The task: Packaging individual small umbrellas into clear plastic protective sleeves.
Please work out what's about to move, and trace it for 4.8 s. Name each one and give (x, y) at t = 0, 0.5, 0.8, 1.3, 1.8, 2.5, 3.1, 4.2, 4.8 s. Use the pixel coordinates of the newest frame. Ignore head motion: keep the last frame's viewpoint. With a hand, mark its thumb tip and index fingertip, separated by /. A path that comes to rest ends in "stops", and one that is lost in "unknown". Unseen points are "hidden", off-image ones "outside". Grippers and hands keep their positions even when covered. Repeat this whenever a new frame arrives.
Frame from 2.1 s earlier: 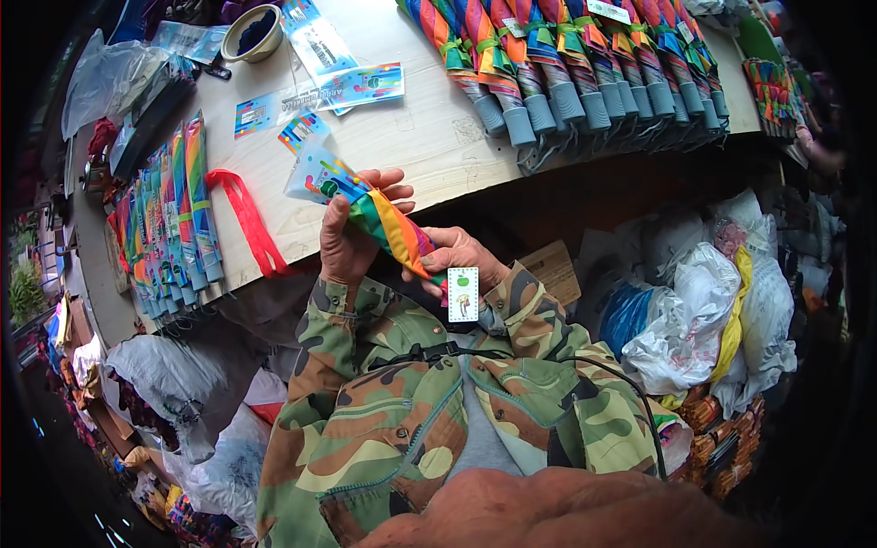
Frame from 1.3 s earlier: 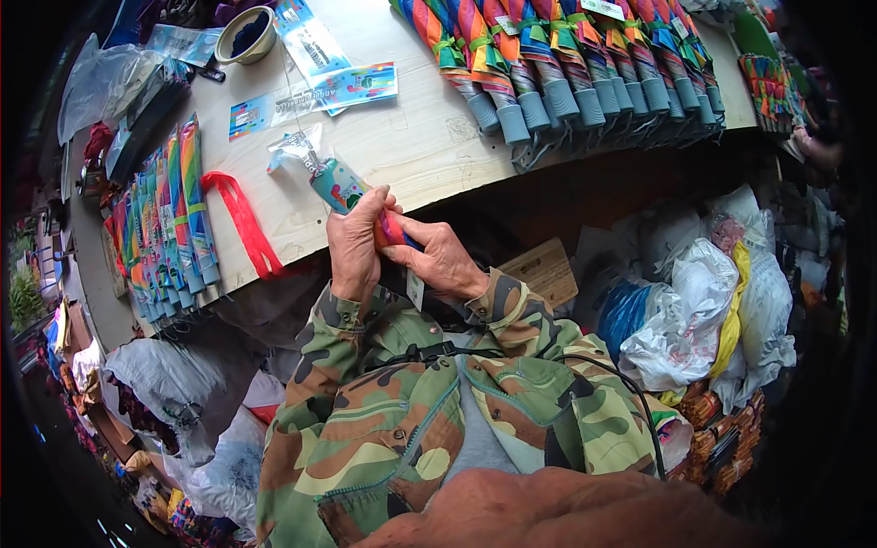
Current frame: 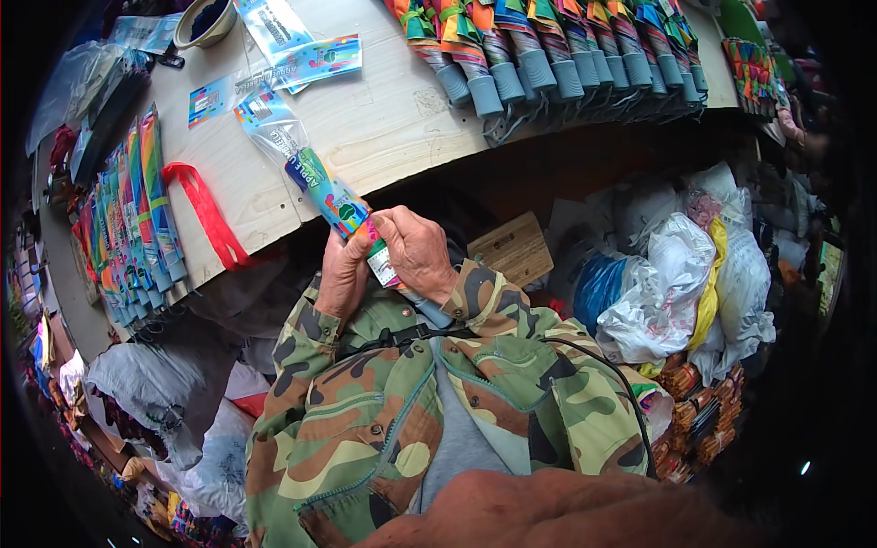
rainbow folded umbrella: (364, 238) (354, 233) (351, 230) (333, 239) (312, 204) (243, 171) (169, 179) (171, 198) (171, 198)
rainbow folded umbrella: (417, 27) (417, 27) (417, 27) (417, 27) (417, 27) (417, 27) (417, 27) (393, 48) (438, 184)
clear printed plastic sleeve: (302, 162) (293, 162) (286, 160) (263, 169) (262, 145) (238, 147) (165, 168) (169, 185) (169, 185)
left hand: (359, 233)/(361, 205) (369, 235)/(360, 207) (328, 221)/(353, 205) (263, 202)/(321, 183) (313, 184)/(331, 180) (362, 229)/(375, 201) (196, 219)/(196, 240) (343, 117)/(371, 98) (420, 235)/(411, 201)
right hand: (374, 222)/(378, 218) (376, 275)/(385, 228) (367, 284)/(382, 226) (356, 266)/(367, 247) (339, 268)/(353, 217) (323, 279)/(338, 192) (310, 247)/(317, 188) (405, 147)/(429, 95) (492, 92)/(466, 55)

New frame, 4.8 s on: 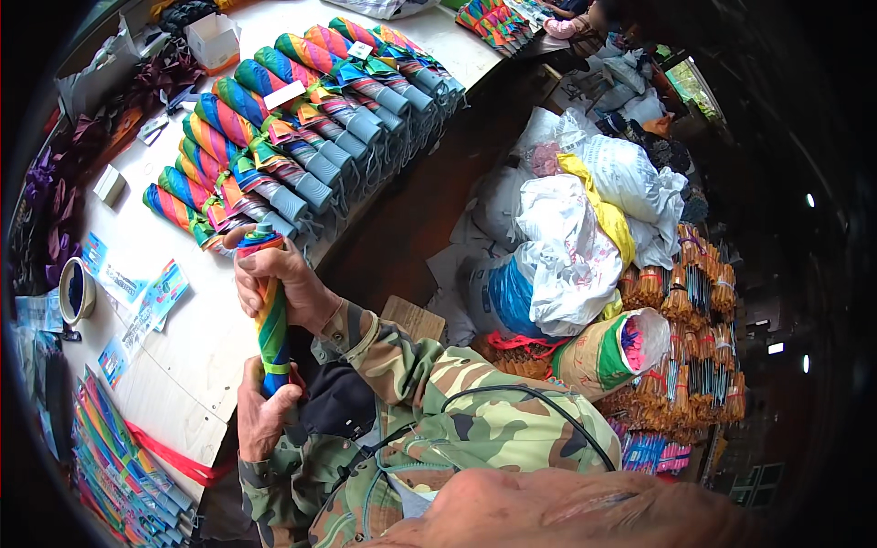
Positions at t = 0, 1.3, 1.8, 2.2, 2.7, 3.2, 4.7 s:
rainbow folded umbrella: (274, 342) (264, 360) (285, 336) (296, 334) (294, 348) (303, 355) (306, 358)
clear printed plastic sleeve: (141, 323) (141, 323) (141, 325) (166, 355) (171, 355) (174, 354) (167, 351)
left hand: (294, 384)/(279, 363) (186, 333)/(194, 346) (205, 270)/(176, 260) (253, 354)/(228, 340) (262, 388)/(233, 375) (252, 389)/(222, 375) (228, 392)/(220, 383)
right hand: (252, 258)/(227, 241) (286, 371)/(281, 348) (286, 356)/(287, 334) (295, 349)/(299, 331) (299, 365)/(302, 342) (311, 374)/(312, 351) (311, 375)/(315, 355)

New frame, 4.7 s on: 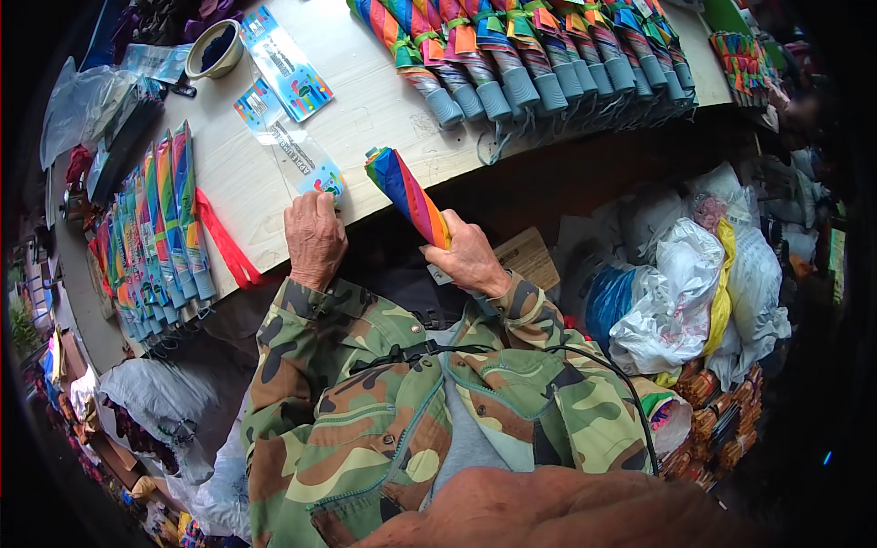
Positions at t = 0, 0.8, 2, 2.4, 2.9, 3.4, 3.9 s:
rainbow folded umbrella: (436, 230) (415, 227) (437, 236) (448, 226) (443, 229) (419, 237) (406, 254)
left hand: (329, 215)/(328, 202) (337, 198)/(343, 199) (347, 200)/(354, 204) (345, 200)/(354, 204) (347, 189)/(347, 205) (329, 183)/(313, 180) (325, 200)/(353, 180)
right hand: (425, 248)/(441, 232) (413, 242)/(426, 221) (445, 251)/(424, 213) (459, 227)/(420, 208) (454, 234)/(422, 206) (434, 244)/(418, 209) (406, 270)/(389, 247)

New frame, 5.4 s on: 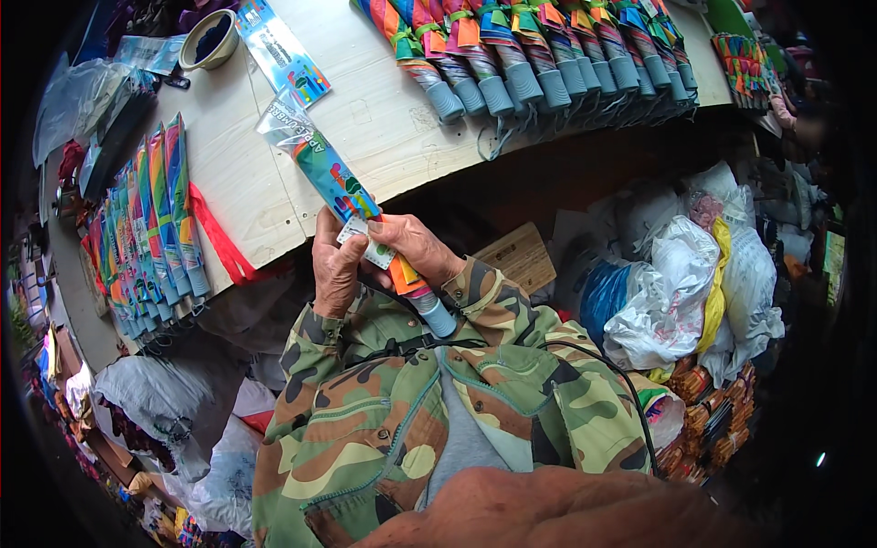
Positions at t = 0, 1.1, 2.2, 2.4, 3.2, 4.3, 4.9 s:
rainbow folded umbrella: (370, 236) (348, 214) (191, 229) (183, 221) (196, 193) (204, 186) (221, 187)
clear printed plastic sleeve: (310, 151) (281, 143) (183, 213) (180, 207) (194, 182) (200, 176) (214, 178)
red ribbon strip: (219, 237) (219, 237) (219, 237) (214, 230) (257, 205) (241, 206) (241, 206)
left hand: (365, 237)/(347, 192) (324, 192)/(348, 182) (233, 256)/(243, 265) (219, 264)/(222, 271) (217, 193)/(185, 174) (195, 180)/(213, 178) (217, 156)/(239, 168)
right hand: (375, 219)/(357, 242) (350, 231)/(353, 221) (277, 302)/(262, 252) (252, 303)/(228, 264) (254, 222)/(247, 171) (246, 278)/(234, 221) (260, 250)/(270, 205)

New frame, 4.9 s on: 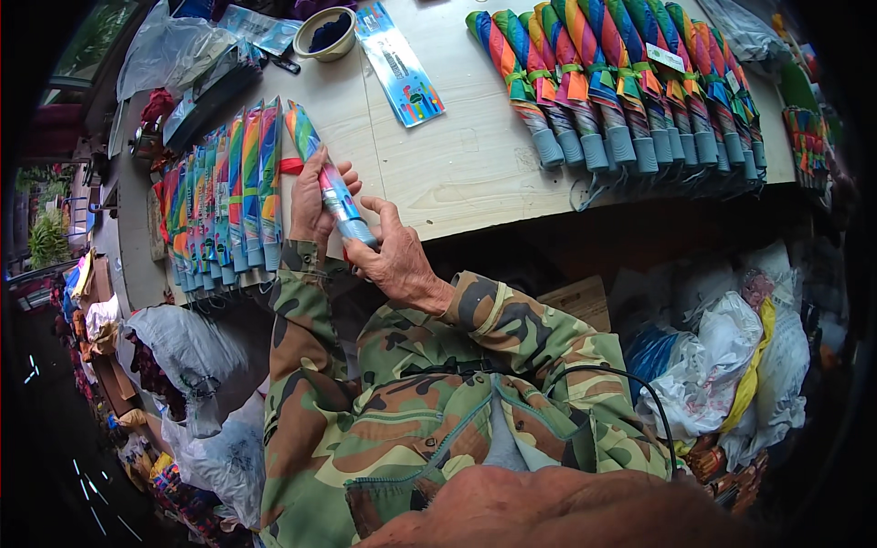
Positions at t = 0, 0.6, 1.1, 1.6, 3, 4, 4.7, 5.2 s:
rainbow folded umbrella: (329, 178) (327, 176) (319, 180) (287, 182) stops
rainbow folded umbrella: (518, 84) (518, 84) (518, 84) (518, 84) (505, 202) (491, 251) (508, 217) (508, 217)
clear printed plastic sleeve: (323, 169) (322, 167) (313, 171) (286, 171) stops
red ribbon strip: (343, 205) (343, 205) (343, 205) (341, 209) (330, 182) stops
left hand: (319, 147)/(338, 163) (319, 147)/(331, 162) (312, 149)/(323, 167) (301, 159)/(279, 159) (484, 262)/(472, 233) (480, 193)/(456, 173) (416, 128)/(414, 112) (417, 130)/(417, 118)
right hand: (351, 246)/(367, 207) (353, 243)/(380, 193) (341, 256)/(352, 223) (355, 272)/(382, 257) (545, 126)/(532, 122) (461, 242)/(462, 238) (488, 223)/(490, 220) (488, 223)/(490, 221)

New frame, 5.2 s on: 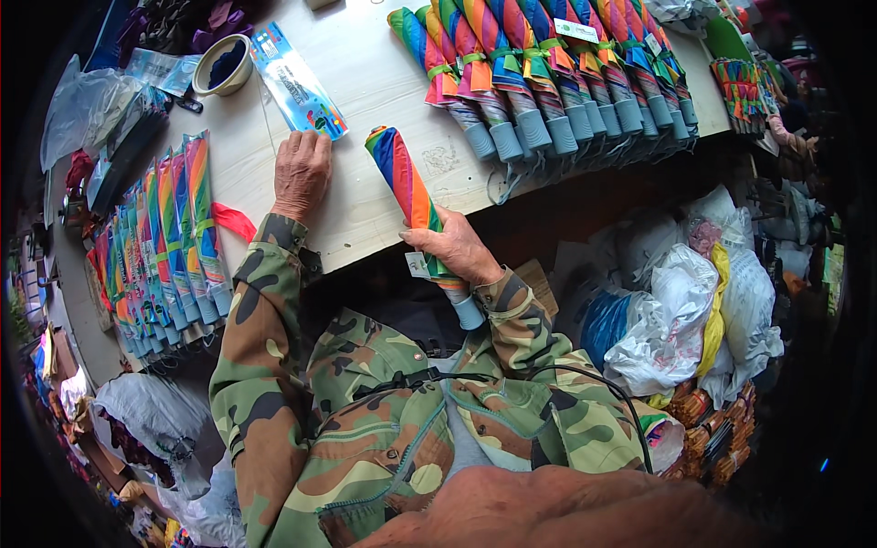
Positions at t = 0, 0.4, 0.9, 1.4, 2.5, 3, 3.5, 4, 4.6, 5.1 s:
rainbow folded umbrella: (425, 226) (432, 219) (435, 223) (442, 220) (409, 256) (398, 274) (405, 255) (397, 281) (386, 286) (395, 282)
clear printed plastic sleeve: (293, 82) (301, 96) (315, 133) (308, 133) (313, 129) (311, 152) (327, 138) (313, 159) (327, 168) (345, 178)
clear printed plastic sleeve: hidden hidden (313, 120) (336, 140) stops
left hand: (324, 150)/(323, 137) (330, 168)/(330, 159) (348, 181)/(351, 182) (347, 177)/(353, 181) (338, 176)/(362, 164) (316, 215)/(361, 202) (326, 186)/(343, 169) (350, 236)/(379, 217) (351, 209)/(360, 210) (363, 222)/(383, 221)
right hand: (406, 234)/(410, 230) (414, 229)/(418, 217) (434, 242)/(431, 190) (449, 232)/(425, 202) (408, 273)/(406, 231) (408, 280)/(391, 285) (406, 276)/(406, 232) (402, 274)/(385, 279) (403, 287)/(399, 256) (391, 286)/(408, 252)

